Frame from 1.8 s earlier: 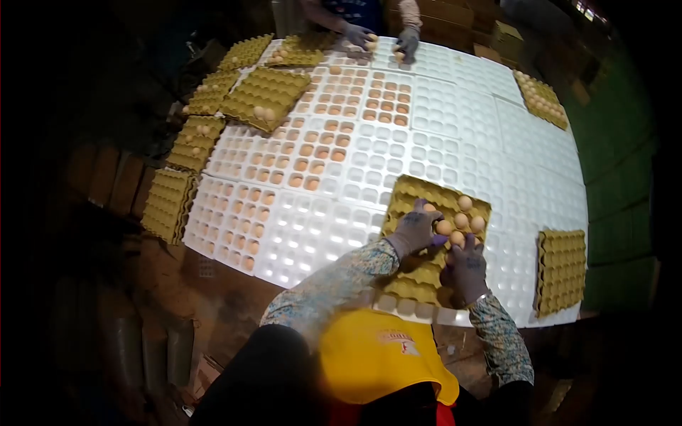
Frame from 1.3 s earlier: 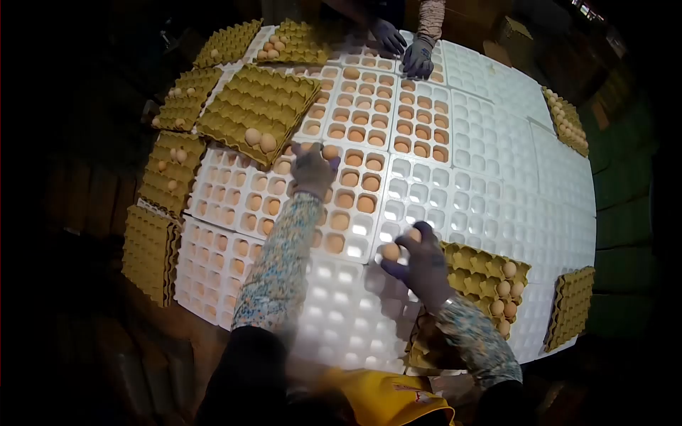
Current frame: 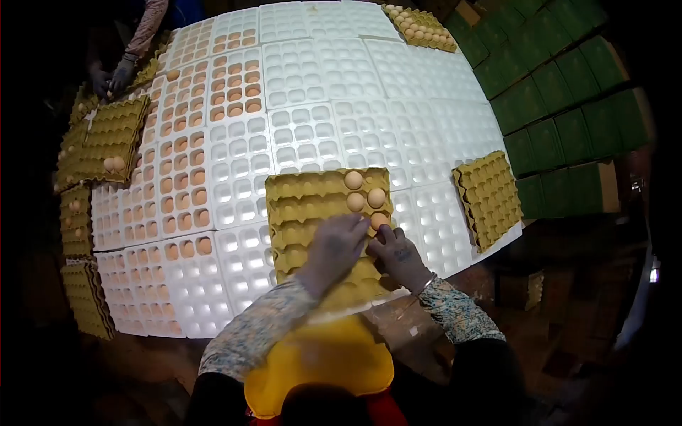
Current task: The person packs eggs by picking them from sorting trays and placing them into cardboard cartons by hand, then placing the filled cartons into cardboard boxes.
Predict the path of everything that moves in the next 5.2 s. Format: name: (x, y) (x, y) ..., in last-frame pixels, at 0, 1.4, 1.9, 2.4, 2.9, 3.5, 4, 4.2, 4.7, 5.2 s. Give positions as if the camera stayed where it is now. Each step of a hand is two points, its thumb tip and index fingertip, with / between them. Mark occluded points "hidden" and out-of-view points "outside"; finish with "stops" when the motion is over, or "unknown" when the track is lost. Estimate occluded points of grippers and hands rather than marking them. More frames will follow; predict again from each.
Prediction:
olive pulp egg tray: (328, 232) (328, 232) (328, 232) (328, 232) (99, 274) (113, 256) stops
handful of brown eggs: (355, 220) (183, 268) (178, 279) (178, 279) (178, 279) (178, 279) hidden hidden hidden hidden
handful of brown eggs: (379, 223) (212, 262) (212, 274) (212, 274) (212, 274) (212, 274) hidden hidden hidden hidden
handful of brown eggs: hidden hidden hidden hidden (287, 279) (284, 266) (278, 233) (195, 291) (183, 309) hidden
handful of brown eggs: hidden hidden hidden hidden (308, 276) (304, 261) (305, 234) (244, 292) (212, 309) hidden
left hand: (353, 231)/(353, 219) (189, 271)/(176, 259) (170, 280)/(167, 270) (233, 292)/(226, 276) (136, 293)/(124, 291) (285, 268)/(283, 253) (279, 243)/(272, 229) (211, 296)/(197, 282) (177, 317)/(170, 310) (221, 307)/(218, 299)
right hand: (384, 254)/(379, 244) (208, 279)/(203, 259) (183, 292)/(175, 277) (379, 227)/(397, 209) (314, 292)/(313, 281) (301, 263)/(299, 249) (301, 248)/(306, 232) (244, 307)/(245, 283) (223, 331)/(212, 324) (303, 286)/(302, 275)

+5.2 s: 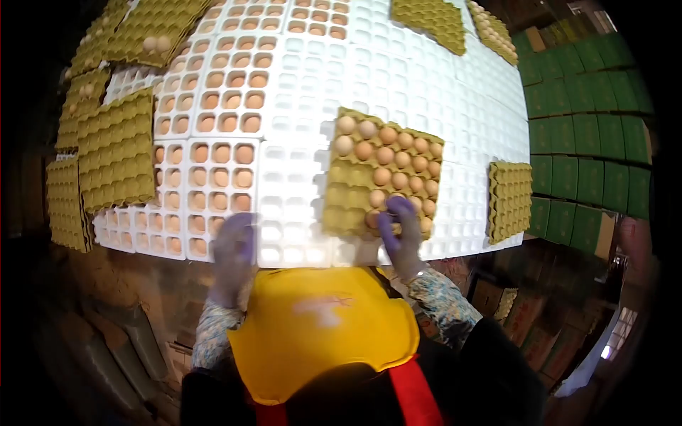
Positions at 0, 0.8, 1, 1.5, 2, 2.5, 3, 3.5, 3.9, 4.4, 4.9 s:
handful of brown eggs: hidden (389, 187) (377, 157) (288, 109) (288, 103) (288, 103) (288, 103) hidden hidden hidden hidden
handful of brown eggs: hidden (404, 193) (409, 167) (319, 116) (308, 103) (308, 103) (308, 103) hidden hidden hidden hidden
handful of brown eggs: hidden hidden hidden hidden hidden (337, 113) (392, 143) (320, 67) (299, 38) (304, 40) hidden
handful of brown eggs: hidden hidden hidden hidden hidden (419, 128) (429, 147) (403, 85) (323, 32) (332, 42) hidden
left hand: (258, 229)/(257, 218) (397, 197)/(392, 184) (393, 179)/(394, 170) (283, 120)/(297, 100) (301, 71)/(307, 53) (347, 111)/(343, 103) (391, 153)/(392, 144) (323, 75)/(309, 59) (296, 48)/(305, 34) (382, 105)/(386, 90) (426, 214)/(426, 204)
right hand: (368, 221)/(371, 209) (412, 202)/(410, 193) (408, 182)/(410, 172) (329, 128)/(328, 116) (351, 64)/(350, 56) (406, 125)/(404, 119) (417, 163)/(417, 144) (391, 98)/(396, 84) (325, 34)/(321, 30) (417, 128)/(416, 114) (450, 211)/(449, 208)

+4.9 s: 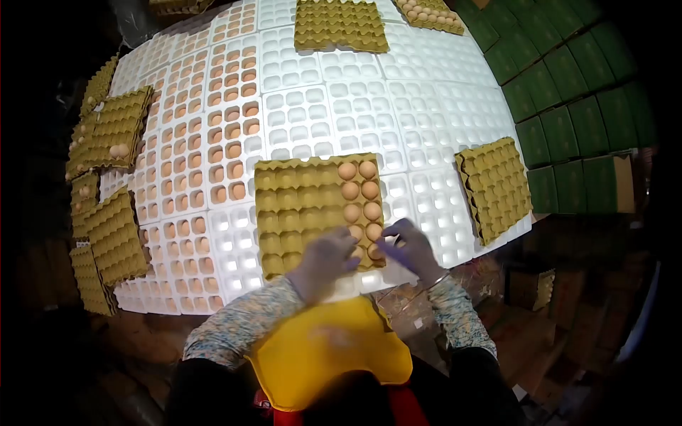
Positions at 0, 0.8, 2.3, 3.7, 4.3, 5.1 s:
olive pulp egg tray: (320, 216) (320, 216) (320, 216) (320, 216) (351, 191) (372, 147)
handful of brown eggs: (355, 243) (306, 181) (292, 109) hidden hidden hidden
handful of brown eggs: (375, 243) (380, 180) (321, 104) hidden hidden hidden
handful of brown eggs: (350, 190) (350, 190) (353, 172) (235, 128) (248, 142) (240, 161)
handful of brown eggs: (369, 181) (369, 181) (368, 170) (297, 133) stops
left hand: (350, 248)/(348, 237) (316, 194)/(307, 176) (362, 194)/(355, 177) (251, 130)/(243, 122) (256, 144)/(245, 134) (270, 190)/(263, 177)
right hand: (389, 234)/(388, 231) (367, 196)/(372, 177) (375, 190)/(374, 178) (325, 120)/(338, 110) (414, 175)/(412, 176) (397, 171)/(419, 161)

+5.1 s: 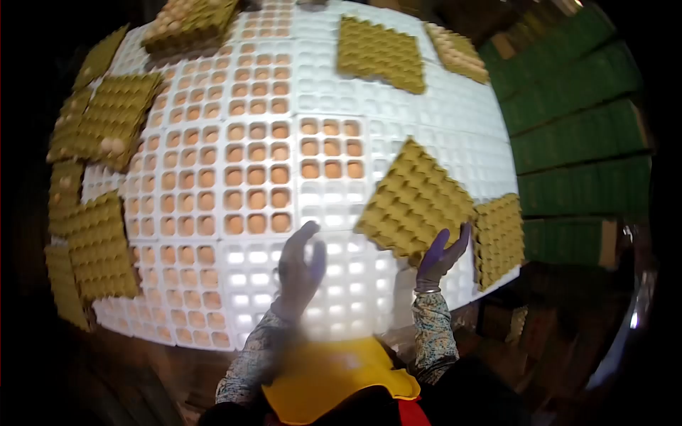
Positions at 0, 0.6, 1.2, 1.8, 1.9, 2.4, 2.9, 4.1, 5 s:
olive pulp egg tray: (416, 202) (517, 236) (501, 233) (251, 269) (147, 264) (90, 250) hidden hidden hidden
stack of empty pulp egg trays: (498, 240) (498, 240) (503, 239) (254, 293) (146, 287) (89, 265) hidden hidden hidden
stack of pulp trays with eggs: hidden hidden hidden hidden hidden hidden (498, 371) (498, 371) (482, 375)
left hand: (314, 239)/(305, 223) (501, 282)/(491, 271) (499, 271)/(493, 271) (179, 358)/(172, 326) (107, 351)/(102, 330) (151, 369)/(148, 366) (412, 375)/(412, 363) (515, 373)/(510, 370) (499, 359)/(493, 357)
right hand: (436, 230)/(455, 222) (544, 258)/(547, 248) (521, 238)/(517, 227) (346, 324)/(337, 289) (218, 321)/(207, 288) (127, 290)/(133, 265) (453, 409)/(453, 405) (502, 389)/(501, 387) (492, 377)/(488, 377)

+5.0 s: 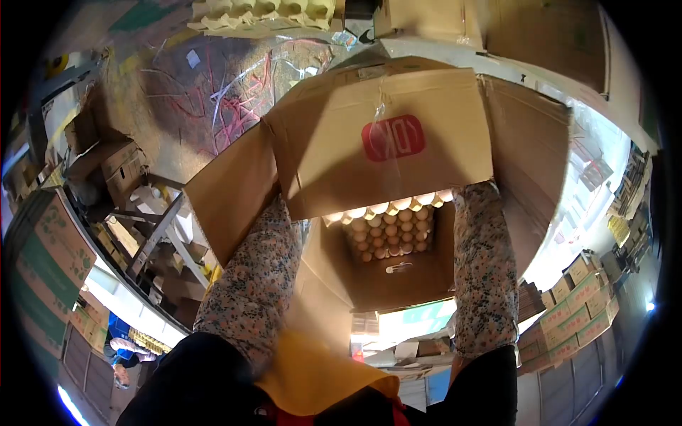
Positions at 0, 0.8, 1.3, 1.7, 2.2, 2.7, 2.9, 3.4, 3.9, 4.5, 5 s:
stack of pulp trays with eggs: (386, 209) hidden hidden (78, 50) (97, 85) stops
handful of brown eggs: hidden hidden hidden hidden (63, 155) (64, 185) (60, 166) (56, 162) (62, 185) (62, 199) (59, 222)
handful of brown eggs: hidden hidden hidden hidden (62, 146) (50, 153) (57, 159) (54, 152) (63, 175) (71, 185) (71, 185)

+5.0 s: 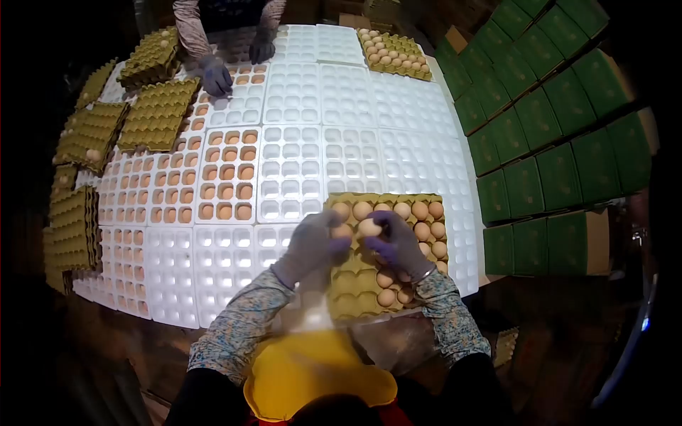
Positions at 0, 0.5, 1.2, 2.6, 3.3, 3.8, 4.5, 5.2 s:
handful of brown eggs: (341, 226) (321, 245) (224, 299) (162, 350) (162, 350) (162, 350) hidden hidden
handful of brown eggs: (370, 226) (390, 232) (306, 326) (175, 353) stops
handful of brown eggs: hidden hidden hidden (311, 379) (292, 325) (147, 390) (129, 378) (149, 413)
handful of brown eggs: hidden hidden hidden (361, 361) (327, 327) (184, 425) (126, 383) (157, 410)
left hand: (341, 231)/(340, 216) (354, 266)/(352, 248) (205, 318)/(213, 303) (320, 344)/(318, 332) (310, 304)/(298, 294) (151, 384)/(146, 375) (140, 379)/(134, 374) (283, 321)/(269, 301)
right hand: (379, 228)/(378, 214) (396, 254)/(388, 229) (288, 335)/(277, 323) (365, 335)/(370, 325) (330, 315)/(323, 293) (209, 407)/(203, 390) (152, 386)/(148, 381) (308, 304)/(299, 290)

